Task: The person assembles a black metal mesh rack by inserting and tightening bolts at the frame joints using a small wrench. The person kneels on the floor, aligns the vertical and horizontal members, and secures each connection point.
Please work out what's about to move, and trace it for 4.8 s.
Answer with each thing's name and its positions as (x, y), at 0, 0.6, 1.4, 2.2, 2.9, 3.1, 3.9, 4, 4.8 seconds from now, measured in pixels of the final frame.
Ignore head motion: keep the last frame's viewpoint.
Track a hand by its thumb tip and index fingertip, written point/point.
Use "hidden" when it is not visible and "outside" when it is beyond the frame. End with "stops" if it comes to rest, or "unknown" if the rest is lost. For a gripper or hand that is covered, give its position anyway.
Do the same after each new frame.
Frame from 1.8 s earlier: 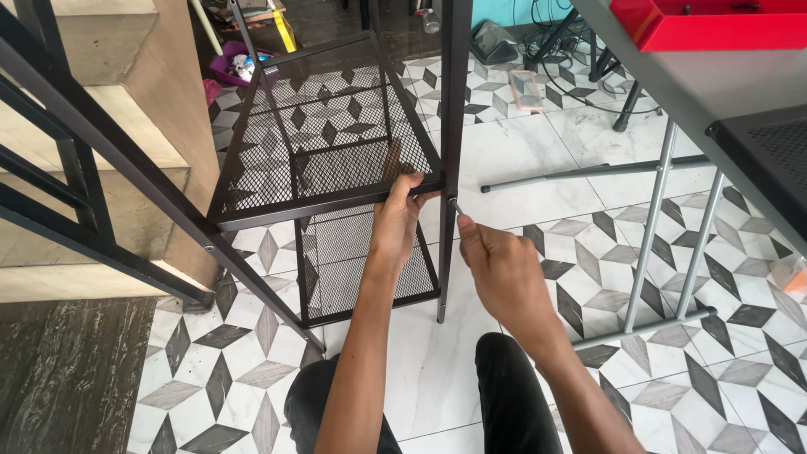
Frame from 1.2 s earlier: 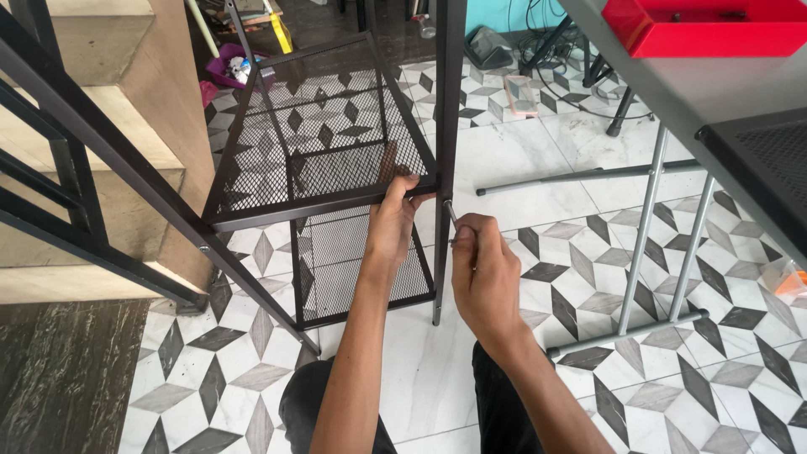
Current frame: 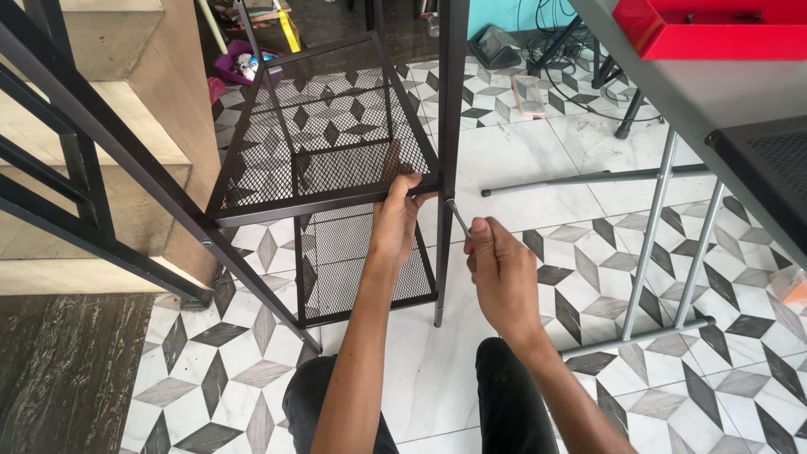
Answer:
small silver hex wrench: (462, 221) (439, 240) (454, 241) (451, 218) (456, 224) (458, 227) (457, 225) (456, 222) (458, 213)
left hand: (415, 175)/(423, 182) (412, 176)/(422, 180) (414, 171)/(418, 182) (440, 217)/(458, 221) (450, 212)/(460, 222) (451, 210)/(457, 222) (452, 206)/(456, 223) (449, 204)/(453, 224) (423, 167)/(443, 167)
right hand: (480, 221)/(472, 257) (465, 236)/(449, 265) (462, 238)/(455, 262) (457, 230)/(467, 237) (453, 233)/(476, 250) (457, 237)/(484, 248) (464, 242)/(486, 249) (462, 240)/(484, 247) (461, 231)/(469, 261)

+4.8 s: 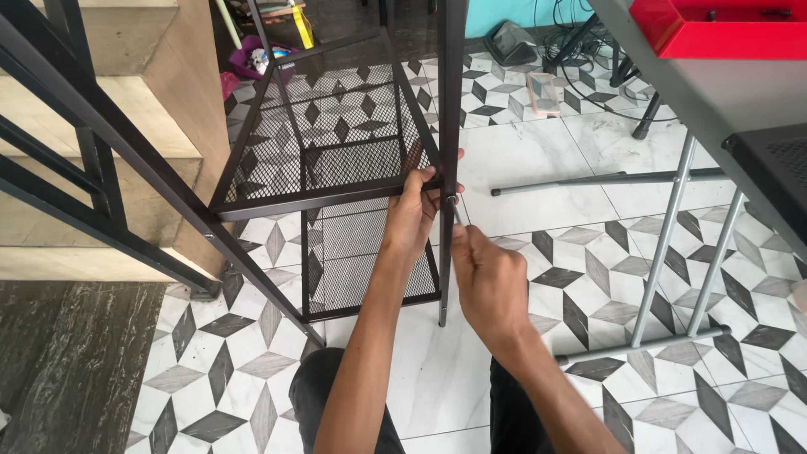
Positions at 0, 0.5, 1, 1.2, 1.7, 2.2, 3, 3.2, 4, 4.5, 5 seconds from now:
small silver hex wrench: (456, 216) (455, 221) (462, 226) (449, 245) (435, 246) (452, 214) (455, 212) (448, 212) (448, 208) (448, 208) (441, 207)
left hand: (424, 168)/(444, 168) (427, 168)/(451, 164) (450, 225)/(448, 225) (447, 236)/(452, 248) (440, 247)/(435, 249) (424, 196)/(437, 198) (435, 195)/(443, 195) (434, 194)/(440, 202) (436, 199)/(444, 195) (442, 203)/(445, 189) (434, 200)/(440, 194)
right hand: (459, 233)/(466, 264) (467, 235)/(458, 266) (472, 242)/(458, 268) (449, 258)/(447, 274) (467, 258)/(438, 239) (476, 223)/(458, 211) (472, 218)/(464, 212) (447, 219)/(444, 220) (449, 214)/(453, 225) (446, 218)/(464, 222) (444, 213)/(434, 231)

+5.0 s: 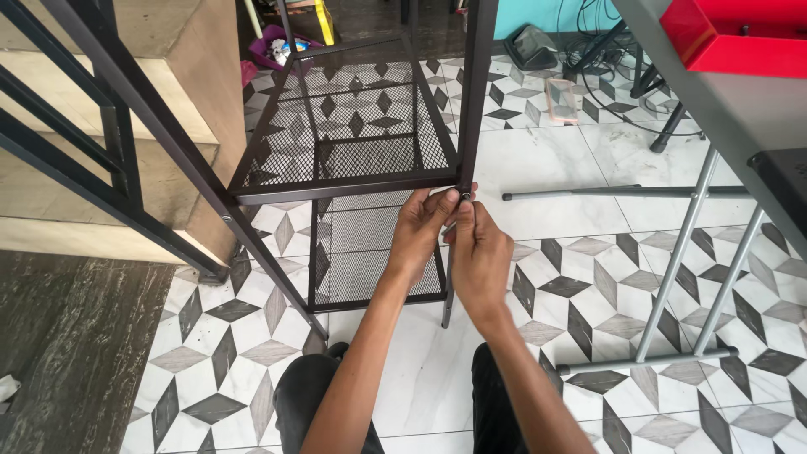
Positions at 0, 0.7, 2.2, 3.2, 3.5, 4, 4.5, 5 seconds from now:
black metal mesh rack: (352, 145) (352, 150) (335, 153) (311, 156) (320, 133) (335, 125) (338, 129) (332, 126)
small silver hex wrench: (463, 201) (484, 218) (432, 183) (562, 141) (552, 139) (552, 132) (555, 137) (551, 139)
left hand: (455, 194)/(461, 188) (417, 197)/(432, 205) (95, 227)/(153, 225) (494, 173)/(504, 176) (485, 162)/(496, 165) (498, 144)/(505, 163) (513, 143)/(510, 147) (517, 145)/(510, 144)
right hand: (466, 206)/(453, 225) (493, 210)/(485, 230) (409, 186)/(418, 193) (531, 141)/(539, 140) (517, 154)/(531, 139) stops

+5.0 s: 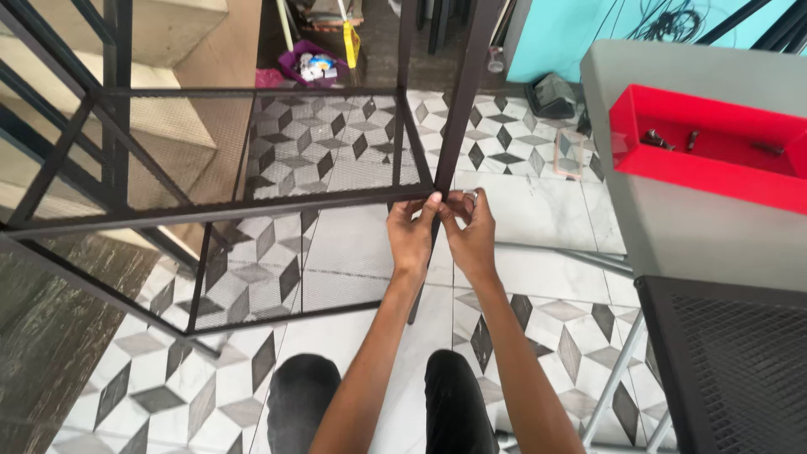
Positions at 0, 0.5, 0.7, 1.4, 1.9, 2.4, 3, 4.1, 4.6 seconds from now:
black metal mesh rack: (246, 158) (262, 151) (261, 145) (199, 193) (187, 159) (206, 174) (265, 174) (233, 217) (229, 220)
small silver hex wrench: (470, 198) (476, 185) (476, 176) (582, 95) (620, 137) (734, 109) (487, 287) (458, 326) (462, 301)
small dark bolt: hidden hidden hidden hidden hidden hidden (460, 290) (423, 299) (424, 279)
left hand: (438, 198)/(433, 195) (445, 179)/(438, 177) (449, 165)/(441, 165) (401, 198)/(376, 210) (394, 205)/(365, 217) (421, 246)/(383, 249) (455, 277)/(424, 272) (383, 289)/(370, 275) (393, 285)/(384, 271)
right hand: (437, 203)/(454, 197) (445, 184)/(459, 184) (452, 174)/(463, 174) (569, 86)/(575, 100) (605, 137)/(622, 147) (702, 83)/(703, 100) (478, 267)/(462, 274) (428, 307)/(431, 301) (428, 285)/(431, 279)

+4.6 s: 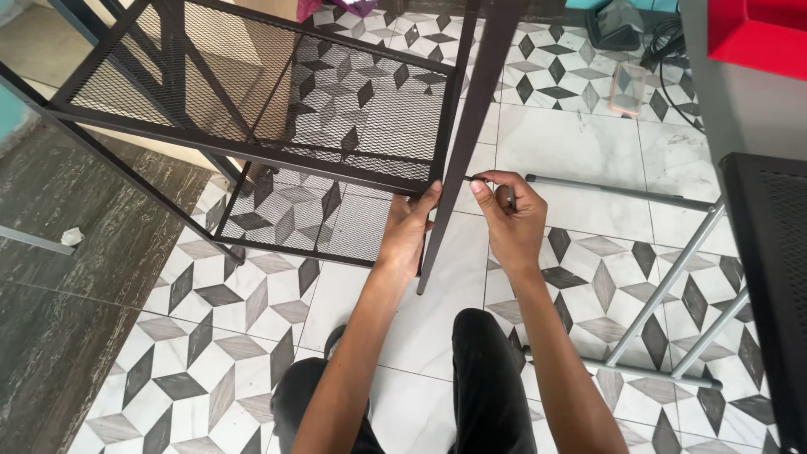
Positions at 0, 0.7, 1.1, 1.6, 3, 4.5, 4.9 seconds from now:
black metal mesh rack: (277, 111) (247, 114) (245, 110) (246, 113) (242, 113) (240, 108) (234, 104)
small silver hex wrench: (511, 201) (496, 198) (497, 199) (500, 201) (474, 199) stops
left hand: (439, 185)/(428, 179) (432, 187)/(415, 181) (433, 187)/(410, 181) (433, 187)/(411, 182) (426, 186)/(405, 179) (418, 194)/(425, 197) (410, 182)/(422, 180)
right hand: (476, 183)/(479, 179) (464, 194)/(470, 181) (466, 187)/(472, 190) (463, 194)/(468, 192) (469, 191)/(456, 180) (453, 182)/(449, 171) (454, 181)/(448, 169)

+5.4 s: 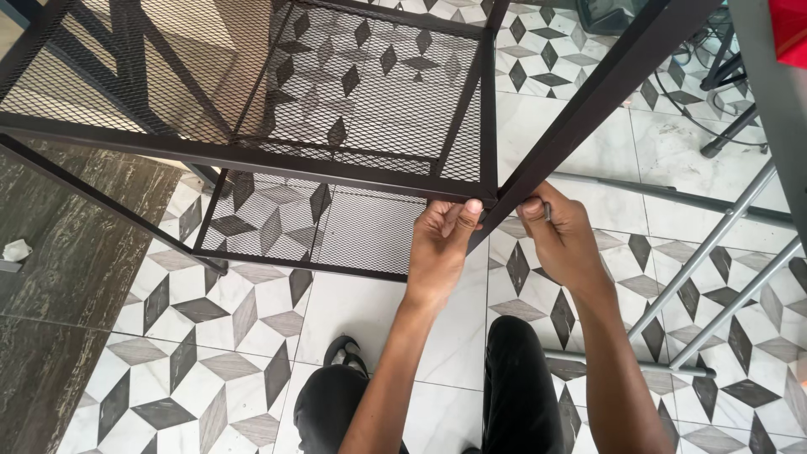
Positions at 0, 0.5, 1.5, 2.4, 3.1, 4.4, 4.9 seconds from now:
small silver hex wrench: (547, 211) (552, 217) (546, 229) (534, 217) (526, 212) stops
left hand: (479, 200)/(478, 211) (493, 215)/(484, 199) (493, 214)/(486, 196) (491, 215)/(485, 197) (489, 215)/(481, 201) (489, 212)/(485, 197) (491, 212)/(490, 197)
right hand: (527, 198)/(505, 197) (522, 203)/(522, 202) (521, 207)/(512, 207) (545, 222)/(526, 227) (530, 215)/(514, 233) (537, 216)/(521, 222) (531, 210)/(523, 232)

